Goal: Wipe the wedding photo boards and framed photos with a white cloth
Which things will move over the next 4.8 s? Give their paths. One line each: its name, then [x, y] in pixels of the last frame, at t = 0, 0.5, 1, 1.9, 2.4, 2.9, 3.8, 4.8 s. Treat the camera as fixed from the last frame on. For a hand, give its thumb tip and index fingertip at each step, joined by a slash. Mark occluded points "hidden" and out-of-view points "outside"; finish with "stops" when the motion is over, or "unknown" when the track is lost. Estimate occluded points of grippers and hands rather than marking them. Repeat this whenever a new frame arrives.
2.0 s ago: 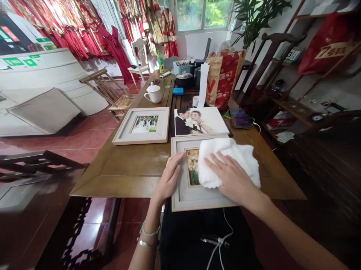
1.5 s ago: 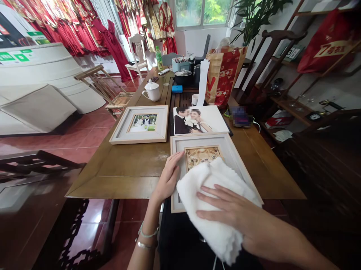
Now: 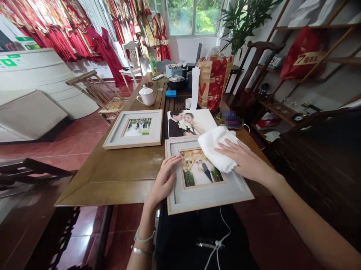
white cloth: [222, 148] [217, 181] [227, 150] [197, 143] [226, 138] [236, 168] [220, 156] [224, 145]
right hand: [234, 162]/[215, 151] [236, 203]/[197, 188] [239, 167]/[218, 157] [203, 155]/[188, 150] [229, 148]/[219, 137] [250, 189]/[221, 172] [216, 173]/[198, 155] [235, 161]/[218, 147]

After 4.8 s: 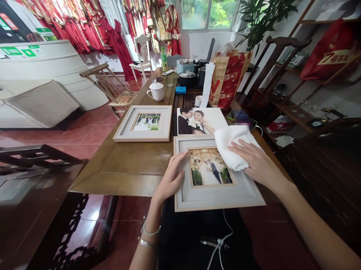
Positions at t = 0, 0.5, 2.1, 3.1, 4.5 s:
white cloth: [236, 146] [228, 181] [250, 171] [259, 194] [244, 181]
right hand: [246, 164]/[228, 148] [250, 203]/[213, 188] [254, 181]/[238, 165] [271, 209]/[245, 189] [249, 188]/[234, 175]

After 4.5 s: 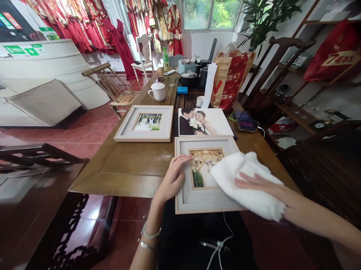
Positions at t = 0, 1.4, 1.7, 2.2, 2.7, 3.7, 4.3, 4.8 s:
white cloth: [246, 184] [263, 183] [241, 138] [227, 187] [241, 160] [215, 209] [234, 148] [193, 142]
left hand: [182, 173]/[195, 159] [182, 172]/[195, 159] [182, 173]/[195, 160] [182, 172]/[195, 159] [183, 172]/[194, 159] [182, 165]/[191, 154] [183, 173]/[194, 157] [183, 174]/[195, 164]
right hand: [252, 191]/[236, 177] [266, 192]/[249, 175] [238, 152]/[227, 136] [251, 212]/[209, 192] [250, 171]/[230, 156] [243, 244]/[194, 226] [232, 162]/[213, 148] [197, 155]/[180, 149]

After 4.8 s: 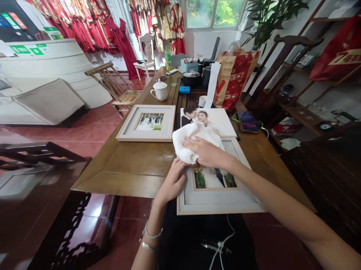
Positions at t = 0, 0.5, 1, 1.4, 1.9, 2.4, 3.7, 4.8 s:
white cloth: [195, 143] [237, 143] [218, 190] [247, 162] [239, 143] [270, 204] hidden hidden
left hand: [184, 175]/[197, 165] [183, 174]/[197, 167] [186, 168]/[192, 154] [185, 173]/[194, 156] [184, 173]/[195, 157] stops
right hand: [198, 155]/[182, 149] [244, 157]/[226, 144] [238, 216]/[198, 192] [258, 179]/[233, 165] [242, 162]/[223, 146] [285, 221]/[252, 199] unknown

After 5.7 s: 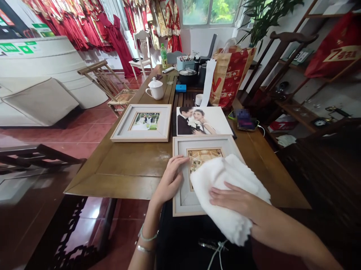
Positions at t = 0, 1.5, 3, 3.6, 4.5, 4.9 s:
white cloth: [228, 195] [241, 175] [213, 177] [230, 174] [195, 144] [233, 139]
left hand: [180, 173]/[192, 160] [180, 174]/[192, 160] [180, 166]/[186, 153] [183, 171]/[190, 155] [181, 173]/[192, 161] [181, 173]/[193, 162]
right hand: [250, 222]/[211, 203] [258, 191]/[231, 178] [217, 201]/[196, 180] [241, 192]/[216, 178] [198, 156]/[184, 150] [233, 150]/[220, 143]

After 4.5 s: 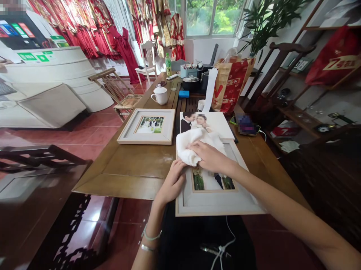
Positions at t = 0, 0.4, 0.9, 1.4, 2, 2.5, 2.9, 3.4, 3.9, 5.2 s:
white cloth: [197, 146] [234, 142] [215, 147] [226, 195] [235, 142] [225, 193] [241, 154] [243, 169] [230, 189] [237, 182]
left hand: [184, 174]/[194, 163] [184, 174]/[195, 163] [186, 170]/[188, 153] [185, 169]/[187, 153] [187, 171]/[189, 155] [186, 170]/[189, 155] [184, 172]/[191, 157] stops
right hand: [200, 158]/[187, 152] [234, 153]/[222, 146] [213, 162]/[198, 147] [245, 212]/[210, 197] [229, 156]/[219, 139] [251, 220]/[205, 197] [251, 171]/[228, 154] [251, 185]/[225, 165] [238, 206]/[215, 191] [229, 199]/[228, 195]

